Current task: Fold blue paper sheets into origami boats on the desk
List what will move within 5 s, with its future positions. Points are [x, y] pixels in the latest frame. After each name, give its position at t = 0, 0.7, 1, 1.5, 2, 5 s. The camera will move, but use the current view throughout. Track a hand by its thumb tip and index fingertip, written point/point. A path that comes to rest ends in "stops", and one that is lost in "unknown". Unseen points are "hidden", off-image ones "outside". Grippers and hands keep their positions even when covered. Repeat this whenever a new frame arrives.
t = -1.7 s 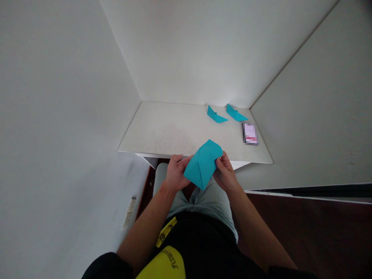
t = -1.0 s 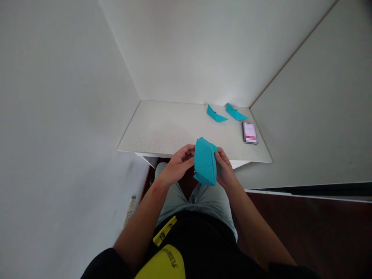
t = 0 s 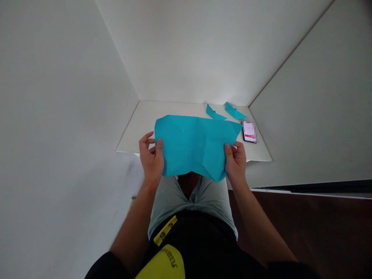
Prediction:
blue origami paper: [195, 146] [186, 143] [182, 137] [183, 136] [182, 135] [153, 127]
left hand: [161, 139]/[151, 133] [163, 133]/[159, 129] [170, 134]/[163, 126] [185, 142]/[179, 131] [179, 138]/[177, 130] [158, 138]/[150, 133]
right hand: [226, 145]/[227, 146] [209, 149]/[214, 133] [211, 138]/[211, 131] [197, 147]/[202, 139] [182, 134]/[182, 127] unknown

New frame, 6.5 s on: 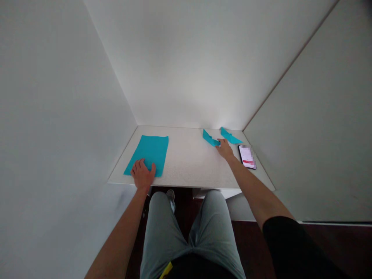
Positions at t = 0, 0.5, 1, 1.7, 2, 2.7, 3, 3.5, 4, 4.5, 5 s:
blue origami paper boat: [211, 139] [193, 160] [196, 170] [195, 168] [194, 169] [196, 166] [200, 164] [199, 160] [198, 159] [203, 160] [200, 164]
left hand: [151, 164]/[144, 159] [154, 164]/[147, 158] [189, 171]/[186, 160] [190, 168]/[190, 165] [189, 167]/[190, 167] [187, 165]/[186, 162] [190, 170]/[188, 163] [184, 167]/[188, 165] [184, 165]/[185, 166] [191, 171]/[192, 171] [194, 173]/[194, 165]
right hand: [217, 145]/[217, 140] [204, 164]/[200, 162] [198, 167]/[198, 168] [200, 160]/[203, 164] [201, 159]/[201, 162] [208, 159]/[208, 163] [212, 155]/[212, 161] [211, 155]/[210, 161] [211, 156]/[211, 161] [219, 154]/[217, 158] [213, 155]/[212, 158]

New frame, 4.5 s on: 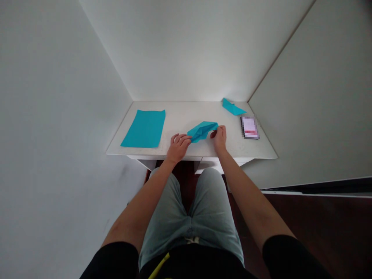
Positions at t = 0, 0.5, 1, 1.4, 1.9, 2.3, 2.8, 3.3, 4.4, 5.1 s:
blue origami paper boat: [202, 131] [198, 136] [195, 139] [196, 144] [197, 143] [198, 140] [195, 139] [191, 140] [195, 135] [186, 134]
left hand: [189, 143]/[191, 143] [193, 145]/[192, 137] [193, 144]/[190, 135] [190, 138]/[189, 140] [193, 140]/[192, 139] [197, 135]/[197, 132] [187, 122]/[187, 124] [174, 123]/[174, 126] [178, 122]/[179, 124] unknown
right hand: [219, 124]/[217, 130] [212, 126]/[212, 130] [200, 133]/[203, 131] [202, 136]/[201, 134] [199, 136]/[201, 130] [199, 138]/[201, 126] [201, 135]/[204, 122] [201, 131]/[204, 123] [201, 134]/[202, 122] [195, 137]/[197, 134]

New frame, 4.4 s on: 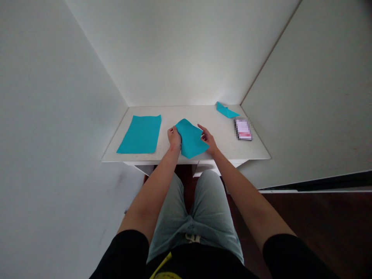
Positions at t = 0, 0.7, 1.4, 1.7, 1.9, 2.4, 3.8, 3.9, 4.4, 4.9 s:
blue origami paper boat: [191, 139] [182, 138] [184, 133] [186, 136] [188, 136] [188, 136] [181, 134] [180, 134] [179, 134] [180, 138]
right hand: [197, 138]/[197, 125] [191, 141]/[193, 138] [199, 132]/[198, 133] [202, 131]/[202, 133] [208, 129]/[204, 130] [204, 131]/[205, 126] [189, 152]/[186, 145] [190, 153]/[186, 148] [181, 137]/[180, 135] [177, 127]/[179, 120]

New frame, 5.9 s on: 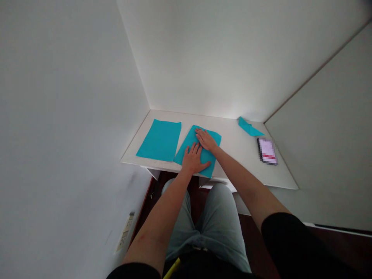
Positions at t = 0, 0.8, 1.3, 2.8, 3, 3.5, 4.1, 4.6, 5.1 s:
blue origami paper boat: [199, 149] [199, 150] [198, 148] [162, 141] stops
blue origami paper boat: [249, 129] [249, 129] [249, 129] [249, 129] [249, 129] [245, 125] [208, 155] [209, 162] [207, 158]
left hand: [210, 161]/[203, 146] [213, 182]/[211, 160] [212, 173]/[214, 167] [187, 158]/[184, 148] [203, 161]/[201, 150] [203, 161]/[201, 150] [205, 162]/[200, 146] [203, 158]/[199, 147] [198, 160]/[200, 153]
right hand: [198, 135]/[195, 130] [197, 140]/[198, 132] [209, 130]/[206, 126] [227, 141]/[224, 141] [226, 141]/[225, 140] [246, 132]/[244, 130] [216, 155]/[214, 156] [211, 161]/[210, 157] [209, 161]/[210, 153]

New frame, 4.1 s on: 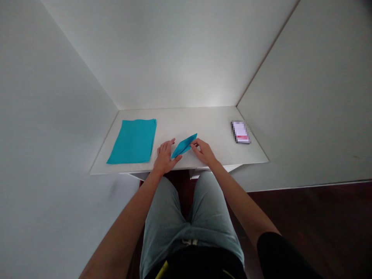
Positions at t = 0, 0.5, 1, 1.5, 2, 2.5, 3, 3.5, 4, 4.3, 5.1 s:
blue origami paper boat: [184, 146] [187, 154] [185, 150] [182, 149] [189, 150] [191, 149] [187, 147] [189, 145] [192, 142] stops
left hand: [182, 154]/[176, 139] [179, 150]/[174, 140] [176, 153]/[178, 145] [184, 154]/[179, 147] [183, 152]/[181, 140] [183, 152]/[184, 144] [188, 152]/[183, 145] [181, 146]/[184, 138] [193, 152]/[188, 148] [189, 153]/[183, 150] [187, 153]/[189, 152]
right hand: [191, 144]/[191, 146] [189, 152]/[187, 147] [187, 151]/[187, 144] [187, 150]/[188, 146] [187, 142]/[189, 143] [188, 137]/[189, 141] [195, 138]/[194, 143] [197, 137]/[196, 142] [204, 132]/[201, 139] [204, 133]/[202, 140] [207, 132]/[205, 139]

